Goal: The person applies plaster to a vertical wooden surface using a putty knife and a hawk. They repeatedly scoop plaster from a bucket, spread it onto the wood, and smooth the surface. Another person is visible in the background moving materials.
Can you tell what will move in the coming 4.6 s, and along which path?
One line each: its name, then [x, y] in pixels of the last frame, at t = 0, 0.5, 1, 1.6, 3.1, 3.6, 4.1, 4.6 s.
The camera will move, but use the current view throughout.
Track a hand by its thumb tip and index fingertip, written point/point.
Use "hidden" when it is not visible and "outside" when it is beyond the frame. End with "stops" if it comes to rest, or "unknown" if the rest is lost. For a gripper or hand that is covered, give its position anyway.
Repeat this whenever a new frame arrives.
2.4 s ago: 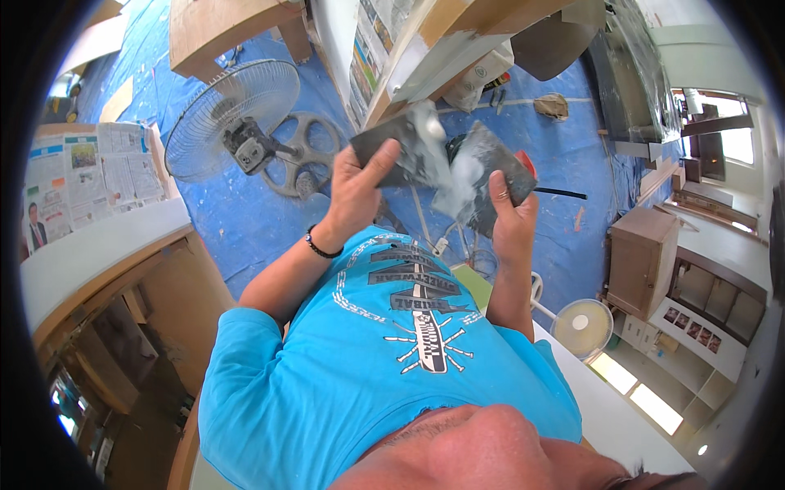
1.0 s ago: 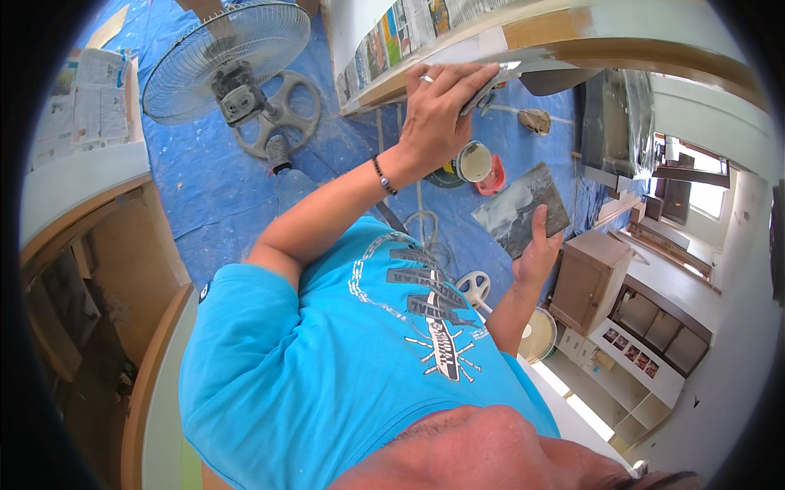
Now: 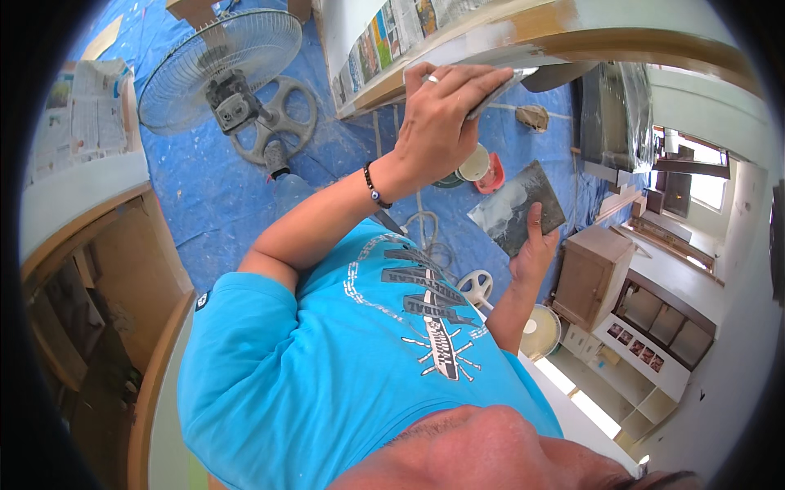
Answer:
small metal putty scraper: [500, 88] [488, 79] [472, 69] [460, 91] [436, 85] [397, 78] [405, 74] [419, 56]
left hand: [474, 91]/[501, 66] [466, 78]/[490, 55] [456, 76]/[481, 53] [443, 95]/[464, 67] [427, 99]/[443, 78] [394, 63]/[396, 69] [406, 63]/[404, 71] [417, 45]/[419, 52]

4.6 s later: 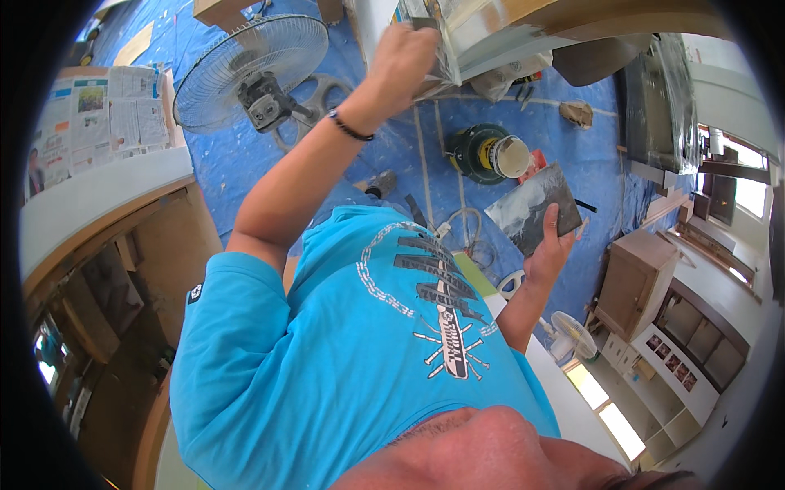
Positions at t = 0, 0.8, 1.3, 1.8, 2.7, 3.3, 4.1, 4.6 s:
small metal putty scraper: [433, 51] [431, 67] [493, 170] [409, 107] [422, 93] [432, 81] [443, 171] [399, 109]
large metal plate with plaster (hawk): [534, 211] [532, 211] [500, 172] [534, 195] [531, 200] [530, 201] [477, 159] [479, 198]
left hand: [429, 40]/[433, 47] [430, 47]/[437, 55] [451, 198]/[505, 182] [400, 103]/[406, 97] [421, 96]/[421, 84] [428, 81]/[430, 72] [410, 201]/[451, 185] [399, 113]/[406, 95]
right hand: [555, 205]/[551, 190] [553, 208]/[550, 191] [524, 166]/[506, 151] [560, 197]/[549, 175] [558, 201]/[548, 178] [554, 203]/[546, 181] [494, 163]/[473, 148] [508, 197]/[500, 178]

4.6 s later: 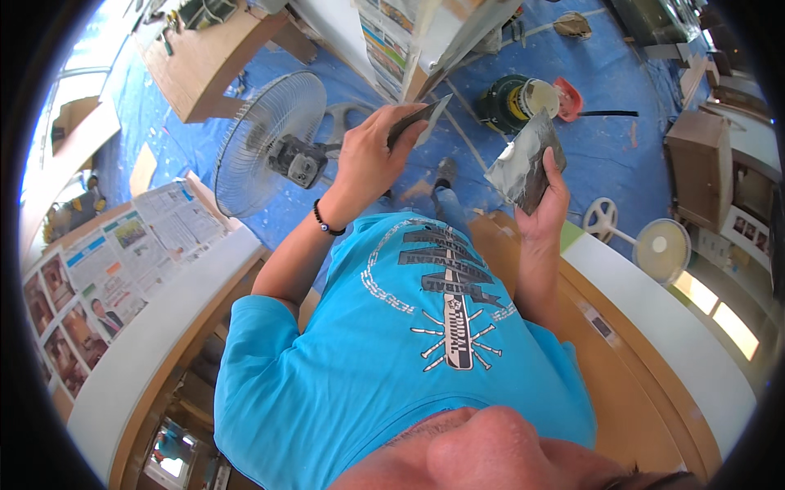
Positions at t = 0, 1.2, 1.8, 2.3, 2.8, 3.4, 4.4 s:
small metal putty scraper: [420, 122] [421, 70] [476, 163] [329, 152] [412, 140] [292, 68] [410, 41]
large metal plate with plaster (hawk): [527, 163] [546, 146] [499, 147] [488, 132] [505, 140] [469, 176] [303, 224]
left hand: [421, 126]/[418, 107] [428, 67]/[421, 58] [473, 210]/[493, 184] [338, 162]/[333, 133] [401, 183]/[433, 150] [283, 84]/[286, 60] [384, 45]/[412, 61]
right hand: [552, 152]/[537, 136] [569, 144]/[556, 129] [514, 137]/[493, 130] [516, 120]/[510, 103] [528, 133]/[527, 119] [487, 182]/[482, 170] [313, 228]/[313, 221]

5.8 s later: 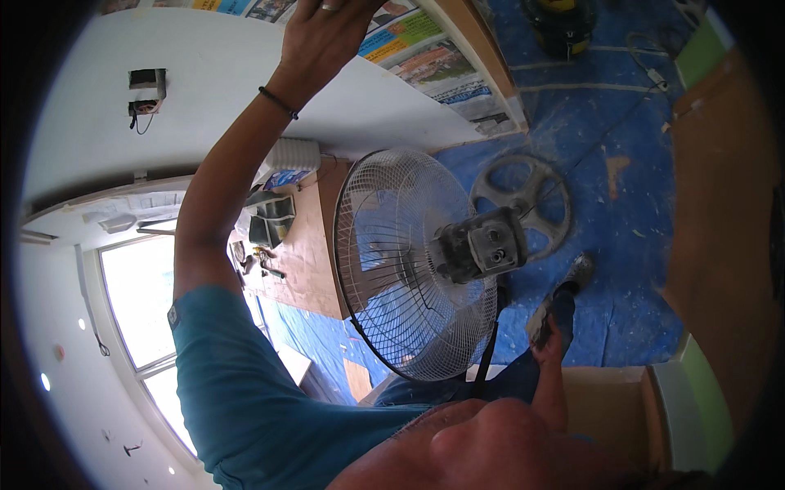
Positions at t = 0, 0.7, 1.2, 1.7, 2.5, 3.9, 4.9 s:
left hand: [363, 10]/outside outside outside [355, 11]/outside [377, 16]/outside [405, 17]/outside outside

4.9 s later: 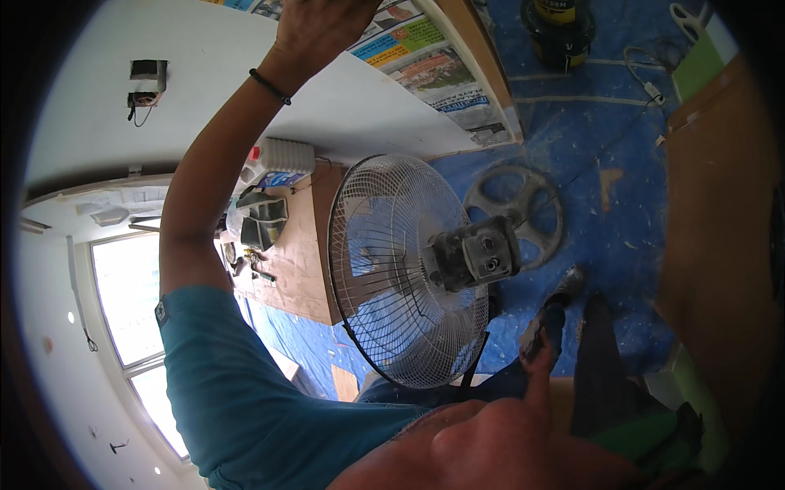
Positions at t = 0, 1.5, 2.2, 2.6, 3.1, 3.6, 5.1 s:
small metal putty scraper: hidden hidden outside outside hidden hidden [602, 486]
large metal plate with plaster (hawk): [531, 337] [536, 336] [538, 338] [538, 339] [537, 338] [537, 338] [688, 350]
left hand: outside outside [382, 11]/outside [391, 8]/outside [392, 8]/outside [392, 6]/outside outside
right hand: [544, 329]/[534, 323] [549, 329]/[538, 323] [551, 332]/[540, 326] [551, 333]/[539, 327] [551, 334]/[539, 327] [552, 333]/[539, 326] [711, 343]/[685, 325]

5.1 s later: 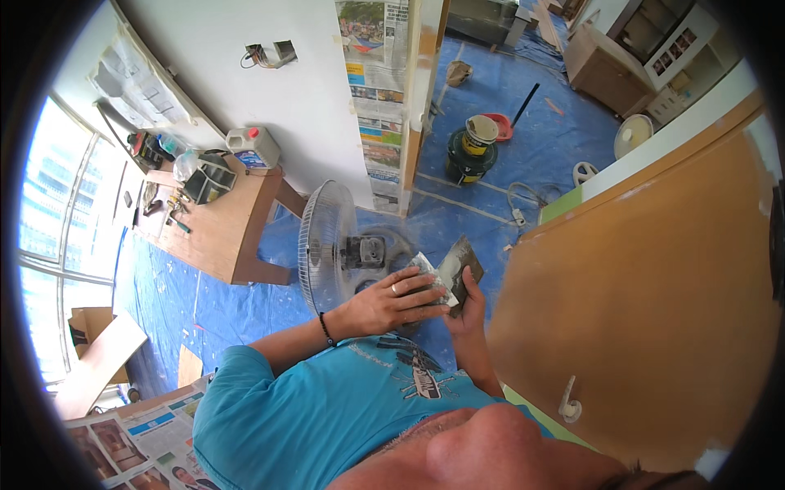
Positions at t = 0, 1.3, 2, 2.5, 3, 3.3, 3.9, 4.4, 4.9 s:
small metal putty scraper: [429, 279] [394, 261] [571, 186] [567, 120] [538, 104] [516, 101] [508, 89] [507, 104] [509, 107]
large metal plate with plaster (hawk): [460, 272] [426, 300] [573, 216] [586, 152] [557, 113] [538, 98] [515, 88] [515, 97] [516, 101]
left hand: [412, 317]/[449, 305] [377, 244]/[389, 241] [559, 184]/[558, 167] [570, 118]/[570, 112] [538, 95]/[537, 98] [519, 101]/[513, 102] [510, 97]/[514, 88] [508, 113]/[514, 102] [510, 119]/[515, 105]
right hand: [471, 271]/[456, 261] [435, 285]/[428, 283] [585, 212]/[576, 205] [592, 144]/[586, 146] [561, 105]/[561, 108] [542, 92]/[541, 95] [519, 83]/[513, 85] [516, 93]/[512, 94] [517, 97]/[513, 99]

